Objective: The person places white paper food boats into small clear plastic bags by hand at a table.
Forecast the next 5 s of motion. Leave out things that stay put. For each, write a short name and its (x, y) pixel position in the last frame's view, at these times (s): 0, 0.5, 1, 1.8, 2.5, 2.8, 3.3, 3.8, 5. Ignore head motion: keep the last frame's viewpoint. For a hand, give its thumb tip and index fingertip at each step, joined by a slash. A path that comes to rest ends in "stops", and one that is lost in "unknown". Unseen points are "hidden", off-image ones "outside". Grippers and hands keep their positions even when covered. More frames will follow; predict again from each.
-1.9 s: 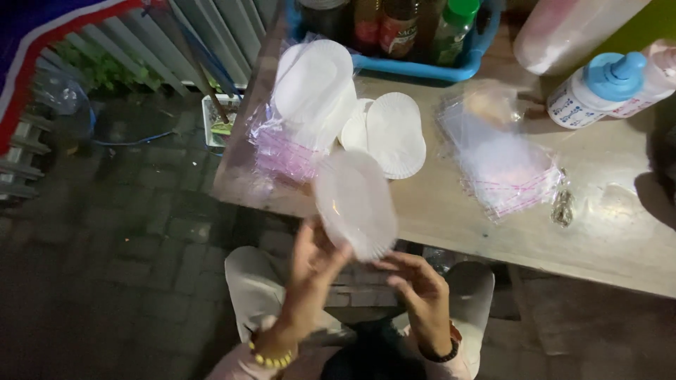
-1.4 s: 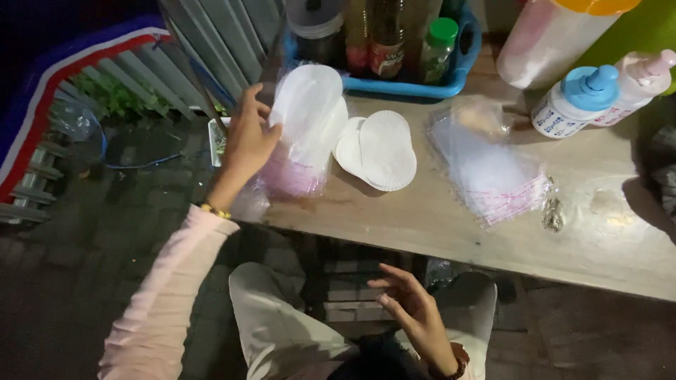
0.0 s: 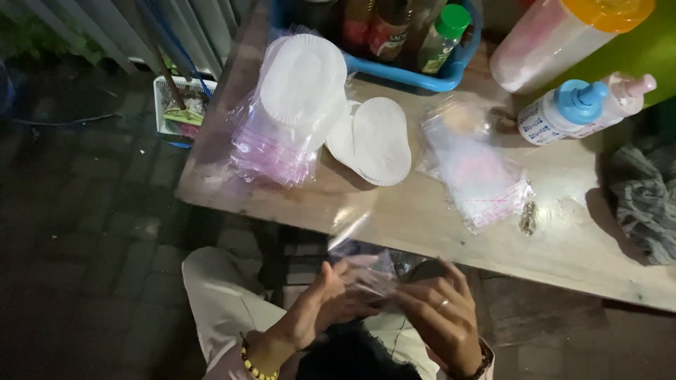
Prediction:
small clear plastic bag: (361, 259) (321, 256) (323, 264) (301, 240) (255, 231) (326, 153) (365, 161) (366, 172) (302, 232)
white paper food boat: (381, 139) (381, 139) (407, 130) (417, 306) (411, 299) (390, 304) (410, 312) (408, 304) (389, 291)
left hand: (325, 264)/(377, 260) (336, 273)/(342, 258) (349, 279)/(343, 254) (346, 247)/(331, 230) (307, 251)/(304, 236) (327, 181)/(335, 141) (393, 212)/(374, 162) (350, 192)/(346, 160) (338, 248)/(323, 225)
right hand: (400, 296)/(394, 292) (404, 155)/(422, 170) (422, 160)/(421, 162) (457, 311)/(456, 309) (447, 297)/(442, 296) (425, 300)/(419, 303) (444, 307)/(435, 310) (440, 302)/(433, 306) (422, 298)/(416, 289)

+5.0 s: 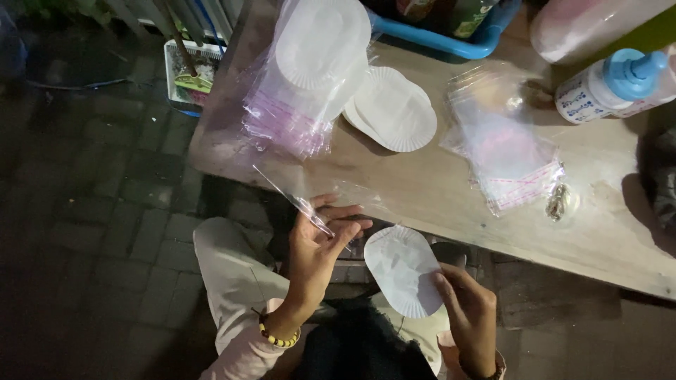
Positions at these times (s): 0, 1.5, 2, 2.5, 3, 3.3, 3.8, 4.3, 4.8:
small clear plastic bag: (317, 206) (374, 228) (366, 235) (369, 234) (370, 229) (356, 225) (351, 228) (357, 230) (357, 233)
white paper food boat: (404, 270) (392, 256) (388, 259) (392, 253) (387, 249) (383, 256) (378, 253) (383, 257) (381, 246)
left hand: (354, 224)/(339, 200) (374, 251)/(371, 221) (358, 238)/(354, 217) (358, 239)/(352, 213) (369, 259)/(356, 212) (344, 240)/(335, 193) (366, 248)/(335, 192) (366, 251)/(340, 200) (347, 232)/(339, 195)
right hand: (437, 279)/(431, 270) (400, 244)/(406, 243) (391, 246)/(395, 235) (405, 237)/(405, 236) (393, 242)/(399, 236) (387, 248)/(395, 248) (392, 244)/(392, 250) (388, 245)/(401, 255) (392, 247)/(395, 244)

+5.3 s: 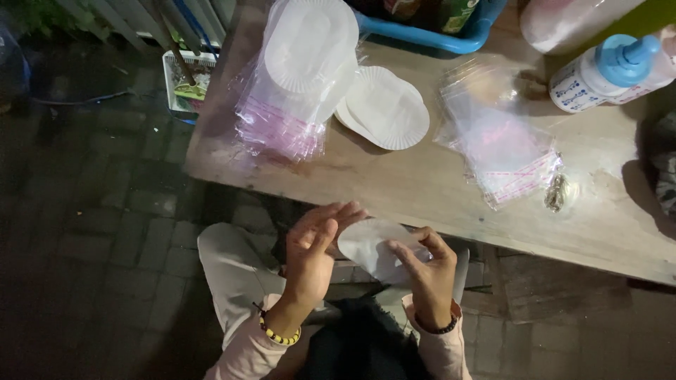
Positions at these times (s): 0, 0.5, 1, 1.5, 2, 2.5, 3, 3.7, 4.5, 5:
small clear plastic bag: (364, 243) (362, 232) (366, 238) (369, 235) (369, 233) (310, 170) (311, 46) stops
white paper food boat: (380, 250) (374, 235) (372, 240) (368, 231) (365, 230) (308, 165) (312, 34) (316, 41) stops
small clear plastic bag: hidden hidden hidden hidden hidden hidden hidden (506, 149) (384, 259) (351, 242)
left hand: (337, 225)/(343, 204) (364, 242)/(345, 193) (363, 245)/(355, 208) (365, 251)/(359, 225) (368, 250)/(363, 233) (310, 193)/(289, 160) (289, 43)/outside (303, 74)/outside (358, 256)/(390, 237) (352, 260)/(361, 244)
right hand: (390, 243)/(399, 249) (388, 245)/(394, 236) (386, 244)/(408, 250) (384, 243)/(401, 253) (390, 245)/(409, 256) (400, 250)/(398, 228) (407, 257)/(400, 238) (482, 193)/(504, 164) (401, 289)/(388, 279) (430, 122)/(450, 119)

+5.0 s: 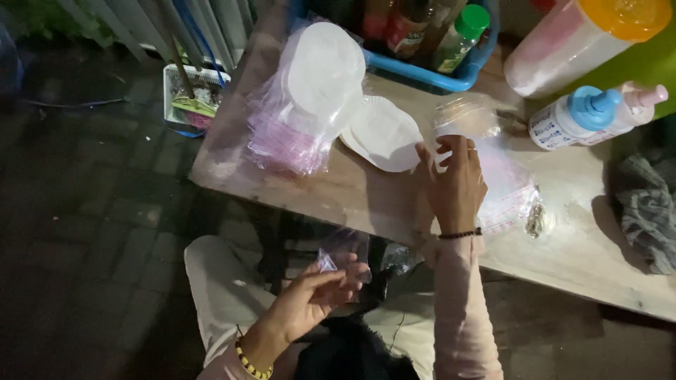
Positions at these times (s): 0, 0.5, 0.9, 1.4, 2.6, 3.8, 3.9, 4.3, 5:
small clear plastic bag: (343, 256) (319, 212) (312, 202) (327, 210) (352, 222) (362, 250) (362, 247) (361, 255) (367, 253)
white paper food boat: (387, 133) (398, 134) (452, 233) (402, 269) (375, 251) (384, 282) (382, 288) (382, 274) (382, 272)
left hand: (343, 274)/(352, 258) (350, 253)/(344, 230) (347, 225)/(337, 212) (353, 222)/(344, 207) (363, 236)/(351, 220) (369, 263)/(367, 232) (362, 254)/(360, 223) (360, 248)/(356, 218) (371, 262)/(364, 228)
right hand: (421, 149)/(439, 147) (432, 150)/(430, 153) (482, 256)/(478, 268) (438, 286)/(436, 284) (409, 270)/(401, 267) (391, 265)/(393, 271) (391, 265)/(394, 271) (385, 265)/(388, 259) (386, 268)/(401, 282)

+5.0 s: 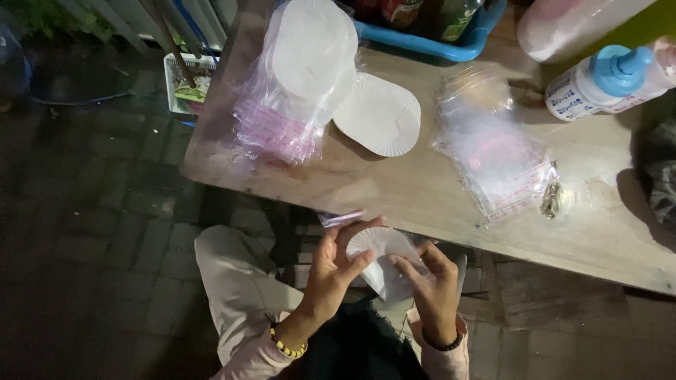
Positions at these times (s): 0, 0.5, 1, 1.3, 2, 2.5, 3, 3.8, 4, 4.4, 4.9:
small clear plastic bag: (370, 243) (368, 235) (366, 241) (367, 240) (364, 232) (367, 239) (386, 238) (379, 231) (382, 230) (389, 224) (304, 22)
white paper food boat: (384, 263) (380, 253) (372, 244) (371, 244) (369, 239) (370, 238) (385, 233) (378, 224) (379, 225) (387, 215) (308, 2)
left hand: (372, 253)/(364, 217) (374, 255)/(364, 217) (362, 246)/(359, 224) (367, 251)/(360, 242) (376, 253)/(368, 225) (361, 241)/(355, 214) (373, 253)/(369, 226) (368, 250)/(368, 229) (370, 250)/(368, 223) (375, 255)/(373, 236) (275, 45)/(258, 4)
right hand: (391, 256)/(407, 270) (391, 259)/(402, 268) (389, 261)/(390, 261) (391, 257)/(402, 270) (384, 257)/(393, 252) (380, 259)/(390, 256) (382, 250)/(383, 243) (384, 251)/(384, 241) (385, 251)/(385, 243) (390, 246)/(389, 247) (390, 256)/(382, 238)

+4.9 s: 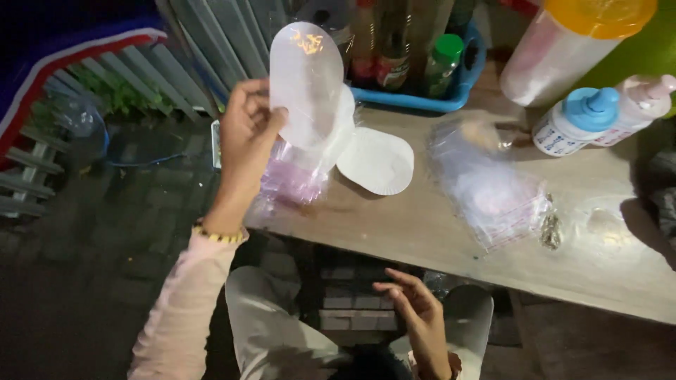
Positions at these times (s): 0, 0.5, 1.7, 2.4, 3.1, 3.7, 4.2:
small clear plastic bag: (306, 97) (312, 118) (306, 117) stops
white paper food boat: (306, 84) (313, 110) (308, 109) stops
small clear plastic bag: hidden hidden (465, 212) (478, 214) (338, 272) (332, 253) (333, 252)
white paper food boat: (376, 160) (376, 160) (376, 160) (376, 160) (376, 160) (381, 162) (460, 267)
left hand: (285, 115)/(273, 88) (330, 140)/(326, 102) (405, 320)/(421, 307) (401, 316)/(415, 303) (366, 283)/(371, 264) (357, 280)/(354, 271) (351, 259)/(352, 254)
right hand: (393, 288)/(386, 271) (407, 294)/(397, 281) (484, 255)/(484, 243) (492, 240)/(493, 233) (412, 241)/(423, 233) (421, 178)/(426, 183) (502, 292)/(509, 312)

